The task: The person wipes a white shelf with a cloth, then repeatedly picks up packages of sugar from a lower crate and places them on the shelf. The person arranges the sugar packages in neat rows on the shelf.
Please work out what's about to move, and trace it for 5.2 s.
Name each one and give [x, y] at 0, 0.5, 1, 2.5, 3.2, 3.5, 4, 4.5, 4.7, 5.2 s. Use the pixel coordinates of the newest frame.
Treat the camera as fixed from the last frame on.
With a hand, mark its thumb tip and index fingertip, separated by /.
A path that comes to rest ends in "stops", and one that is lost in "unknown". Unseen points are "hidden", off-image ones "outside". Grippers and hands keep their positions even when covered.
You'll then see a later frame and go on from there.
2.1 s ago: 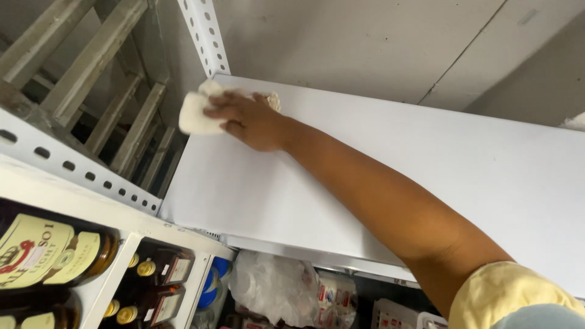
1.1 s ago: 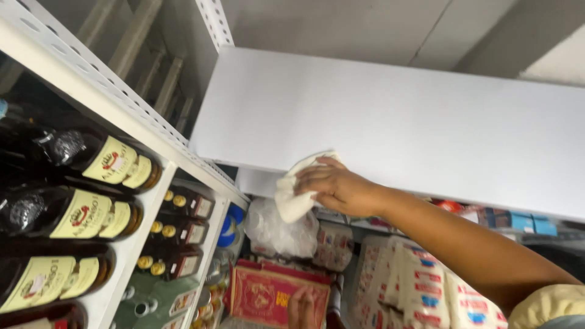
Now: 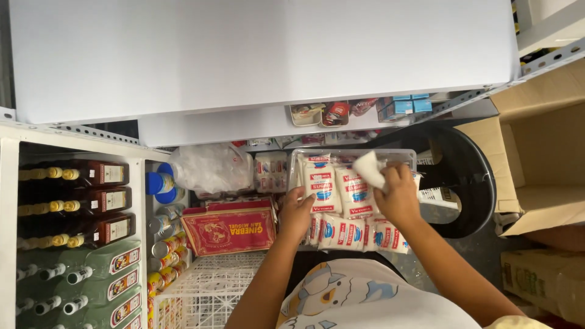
white cloth: [370, 170] [356, 184] [353, 186] [310, 148] [319, 216] [365, 203] [366, 180] [386, 170] [367, 179] [301, 234]
Victoria sugar packet: [321, 186] [318, 186] [313, 179] [335, 190] [322, 166] [307, 169] [338, 179] [350, 178] [336, 174] [334, 175]
left hand: [314, 196]/[305, 188] [316, 188]/[303, 191] [315, 187]/[309, 184] [297, 162]/[324, 150] [261, 161]/[314, 144] [272, 163]/[300, 146] [318, 174]/[324, 149] [318, 180]/[292, 158] [327, 177]/[323, 149] [294, 173]/[336, 165]
right hand: [380, 187]/[384, 170] [354, 205]/[370, 173] [358, 211]/[363, 176] [339, 172]/[314, 143] [347, 236]/[316, 210] [382, 215]/[374, 197] [374, 192]/[350, 172] [367, 197]/[371, 167] [353, 208]/[365, 174] [325, 256]/[301, 221]

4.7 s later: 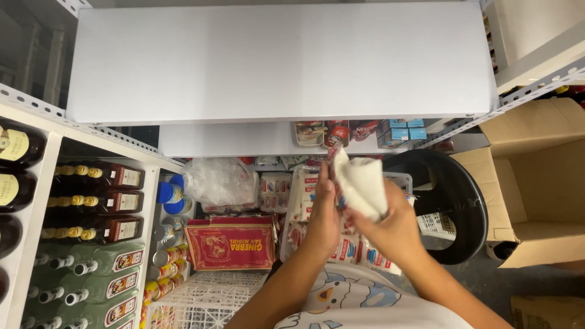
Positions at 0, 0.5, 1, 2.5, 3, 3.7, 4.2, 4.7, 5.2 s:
white cloth: [366, 186] [304, 225] [316, 145] [339, 238] [357, 244] stops
Victoria sugar packet: [339, 183] [337, 186] [321, 195] [294, 184] [296, 189] [297, 182] [231, 153] [167, 104] [129, 78]
left hand: [330, 182]/[329, 161] [301, 181]/[340, 176] [289, 177]/[329, 164] [263, 178]/[291, 158] [273, 187]/[298, 168] [312, 207]/[272, 166] [234, 180]/[235, 162] [172, 136]/[150, 124] [141, 110]/[105, 92]
right hand: [352, 212]/[365, 183] [324, 250]/[305, 213] [329, 174]/[317, 141] [353, 253]/[344, 236] [362, 220]/[356, 215] [307, 165]/[299, 170] [224, 130]/[224, 130] [173, 82]/[180, 75] [144, 60]/[151, 54]

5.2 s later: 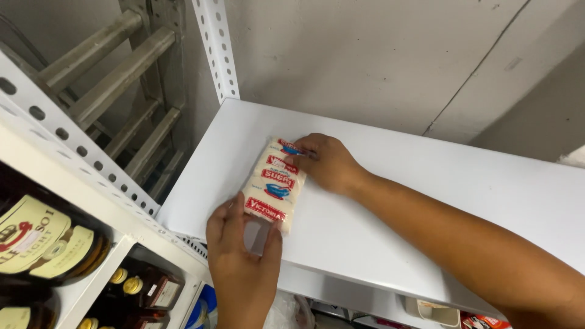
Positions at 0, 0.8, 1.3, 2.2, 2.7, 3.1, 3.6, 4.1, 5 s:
Victoria sugar packet: [276, 183] [258, 123] [249, 120] [262, 113] stops
left hand: [275, 231]/[239, 195] [283, 183]/[252, 151] [279, 177]/[250, 145] [282, 188]/[248, 167] [294, 198]/[279, 179] outside outside outside outside
right hand: [289, 160]/[294, 153] [273, 104]/[277, 101] [266, 100]/[262, 98] [349, 171]/[339, 154] outside outside outside outside outside

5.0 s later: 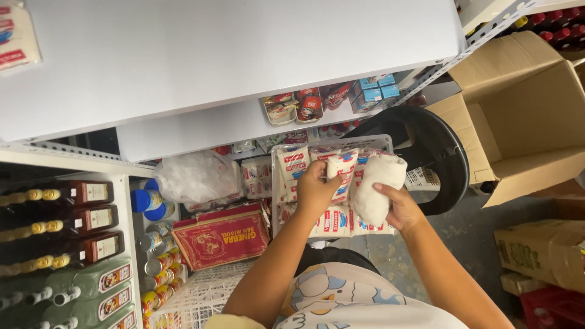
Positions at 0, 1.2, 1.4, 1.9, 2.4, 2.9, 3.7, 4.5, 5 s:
white cloth: [378, 187] [310, 122] [275, 138] [262, 202] [277, 182] [320, 163] [339, 207] [278, 156] [288, 206]
Victoria sugar packet: [341, 174] [297, 180] [298, 180] [285, 156] [282, 144] [294, 158] [294, 167] [299, 183] [298, 158]
left hand: [343, 177]/[333, 168] [258, 164]/[301, 149] [262, 161]/[296, 149] [251, 158]/[287, 146] [258, 157]/[287, 145] [282, 161]/[278, 140] [258, 159]/[292, 145] [257, 152]/[294, 141] [253, 154]/[289, 141]
right hand: [377, 187]/[370, 173] [335, 140]/[330, 99] [304, 164]/[282, 128] [294, 225]/[265, 191] [297, 201]/[295, 161] [310, 184]/[320, 155] [335, 197]/[332, 180] [302, 180]/[280, 149] [319, 227]/[292, 198]

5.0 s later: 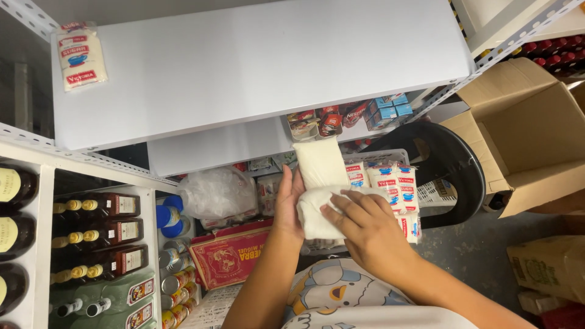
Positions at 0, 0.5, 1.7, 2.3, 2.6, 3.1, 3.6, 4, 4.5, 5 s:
white cloth: [322, 213] [365, 220] [362, 234] hidden hidden hidden hidden hidden hidden hidden
Victoria sugar packet: [322, 172] [306, 173] [299, 164] [197, 166] [145, 139] [56, 79] [36, 58] [39, 58] [45, 63] [45, 61]
left hand: [282, 167]/[315, 156] [286, 169]/[304, 158] [306, 196]/[287, 163] [187, 190]/[176, 174] [143, 169]/[110, 153] [76, 109]/[12, 89] [64, 88]/outside [60, 87]/outside [61, 81]/outside [65, 82]/outside
right hand: [348, 234]/[324, 206] [365, 216]/[357, 204] [298, 164]/[287, 168] [176, 137]/[177, 136] [138, 104]/[138, 105] [57, 41]/[53, 37] [30, 23]/[29, 18] [31, 21]/[25, 20] [38, 30]/[37, 33] [48, 24]/[52, 22]

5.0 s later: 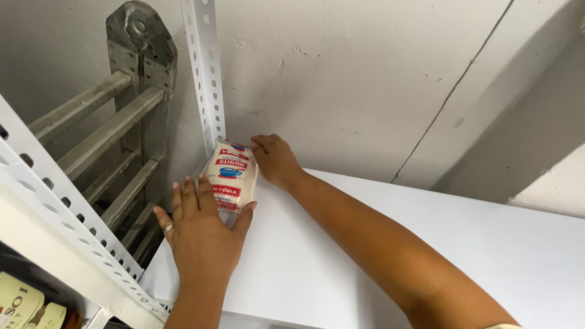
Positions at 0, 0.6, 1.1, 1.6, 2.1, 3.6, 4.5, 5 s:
Victoria sugar packet: [230, 172] [221, 193] stops
left hand: [252, 206]/[200, 178] outside/[226, 290] outside outside outside outside outside outside
right hand: [254, 144]/[253, 141] [284, 295]/[277, 259] outside outside outside outside unknown

